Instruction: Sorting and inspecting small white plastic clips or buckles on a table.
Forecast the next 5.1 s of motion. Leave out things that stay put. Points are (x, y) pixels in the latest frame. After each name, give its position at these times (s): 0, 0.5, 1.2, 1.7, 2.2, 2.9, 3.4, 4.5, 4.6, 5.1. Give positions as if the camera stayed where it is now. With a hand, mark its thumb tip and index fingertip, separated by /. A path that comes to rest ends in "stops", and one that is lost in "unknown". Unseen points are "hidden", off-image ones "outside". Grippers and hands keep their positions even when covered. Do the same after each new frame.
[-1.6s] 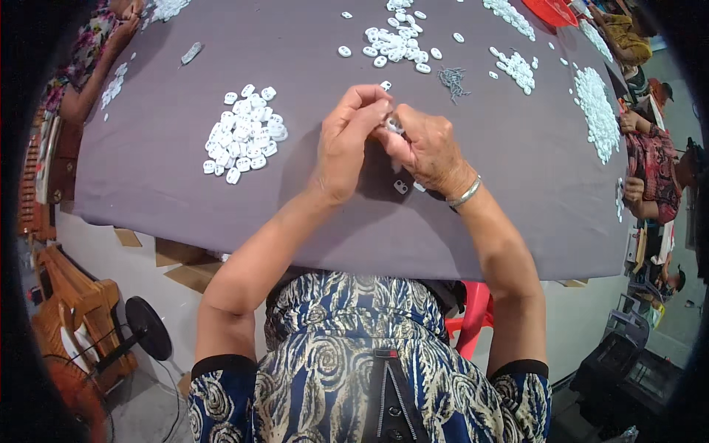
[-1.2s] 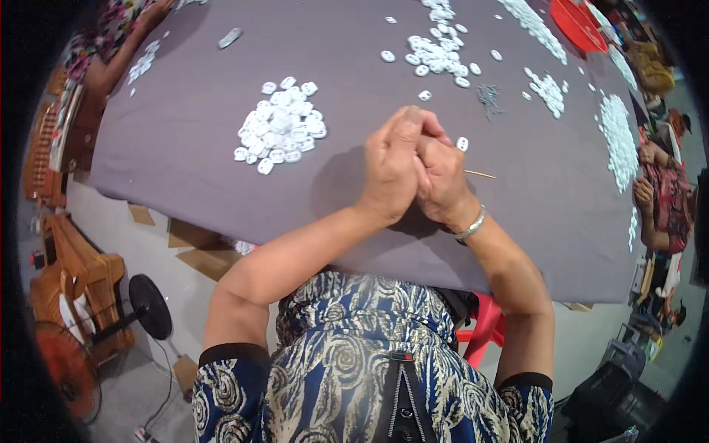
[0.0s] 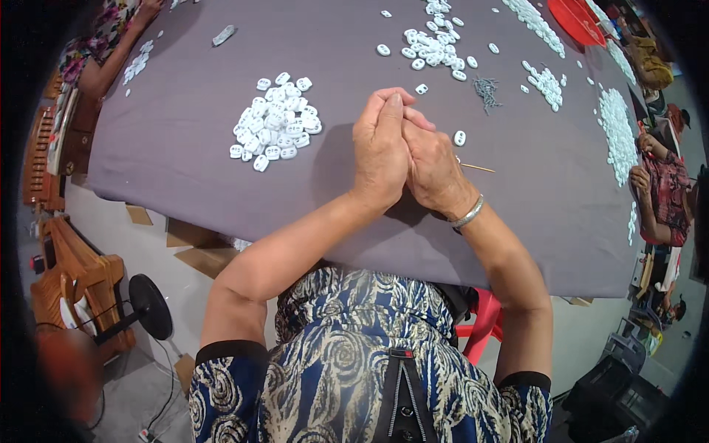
handful of white plastic shells: (443, 55) (443, 55) (440, 57) (427, 118) (444, 121) stops
left hand: (394, 97)/(411, 100) (409, 110)/(411, 108) (290, 103)/(282, 92) (368, 127)/(365, 111) (400, 109)/(402, 102) (397, 106)/(397, 101) (410, 113)/(410, 108) (425, 122)/(427, 114) (427, 125)/(429, 110) (419, 122)/(420, 108)
right hand: (386, 145)/(388, 133) (397, 127)/(416, 126) (461, 53)/(467, 45) (427, 103)/(430, 99) (476, 107)/(474, 106) (447, 140)/(451, 135) (440, 146)/(447, 140) (440, 121)/(435, 122) (442, 121)/(436, 122) (435, 124)/(430, 123)

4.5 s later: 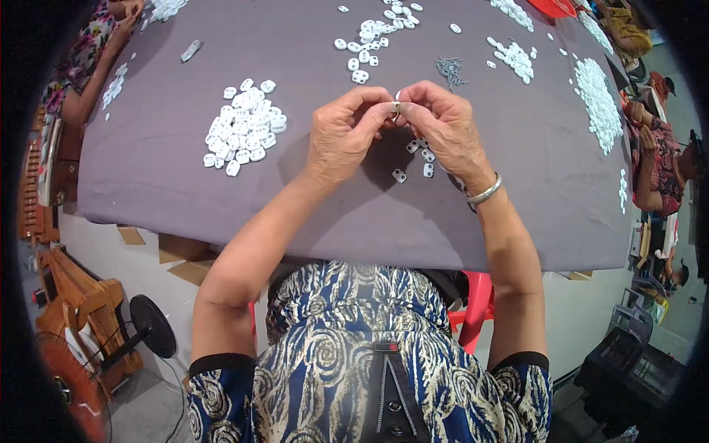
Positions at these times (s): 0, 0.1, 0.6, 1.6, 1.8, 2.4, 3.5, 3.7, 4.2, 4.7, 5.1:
small metal spring: hidden hidden hidden hidden hidden hidden hidden (453, 88) (418, 99) (400, 106) (399, 106)
right hand: (404, 105)/(399, 107) (405, 105)/(400, 107) (399, 109)/(395, 109) (452, 92)/(458, 93) (453, 92)/(458, 92) (449, 93)/(449, 87) (461, 88)/(463, 81) (461, 89)/(456, 78) (434, 92)/(429, 90) (409, 104)/(405, 109) (406, 107)/(406, 114)

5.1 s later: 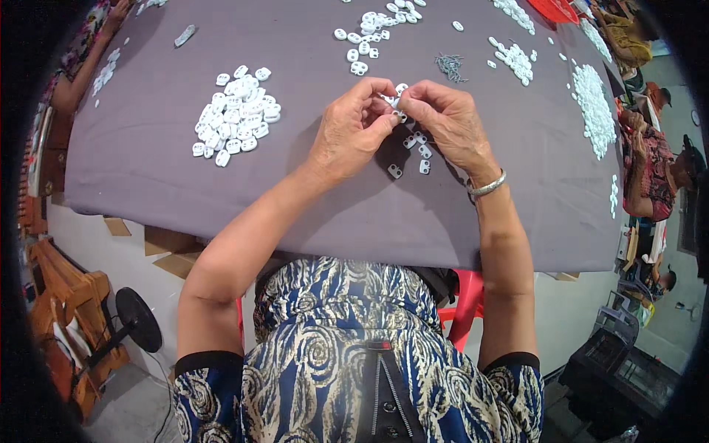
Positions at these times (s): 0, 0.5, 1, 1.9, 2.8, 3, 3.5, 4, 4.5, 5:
white two-hole plastic insert: (393, 104) (391, 109) (394, 110) (375, 95) (398, 111) (397, 111) (395, 109) (395, 109) stops
white oval cord lock shell: hidden hidden hidden (426, 120) (403, 91) (402, 94) (400, 95) (399, 96) (392, 103) (392, 105)
left hand: (394, 117)/(394, 96) (394, 117)/(389, 91) (389, 114)/(382, 90) (377, 97)/(368, 75) (396, 117)/(392, 91) (395, 115)/(391, 90) (392, 113)/(388, 89) (393, 114)/(388, 89) (389, 113)/(384, 90) (389, 111)/(390, 98)
right hand: (404, 101)/(403, 108) (399, 105)/(404, 107) (410, 92)/(411, 92) (430, 120)/(437, 113) (413, 94)/(413, 91) (410, 93)/(406, 87) (408, 95)/(403, 89) (407, 96)/(403, 91) (404, 103)/(399, 99) (404, 107)/(398, 104)

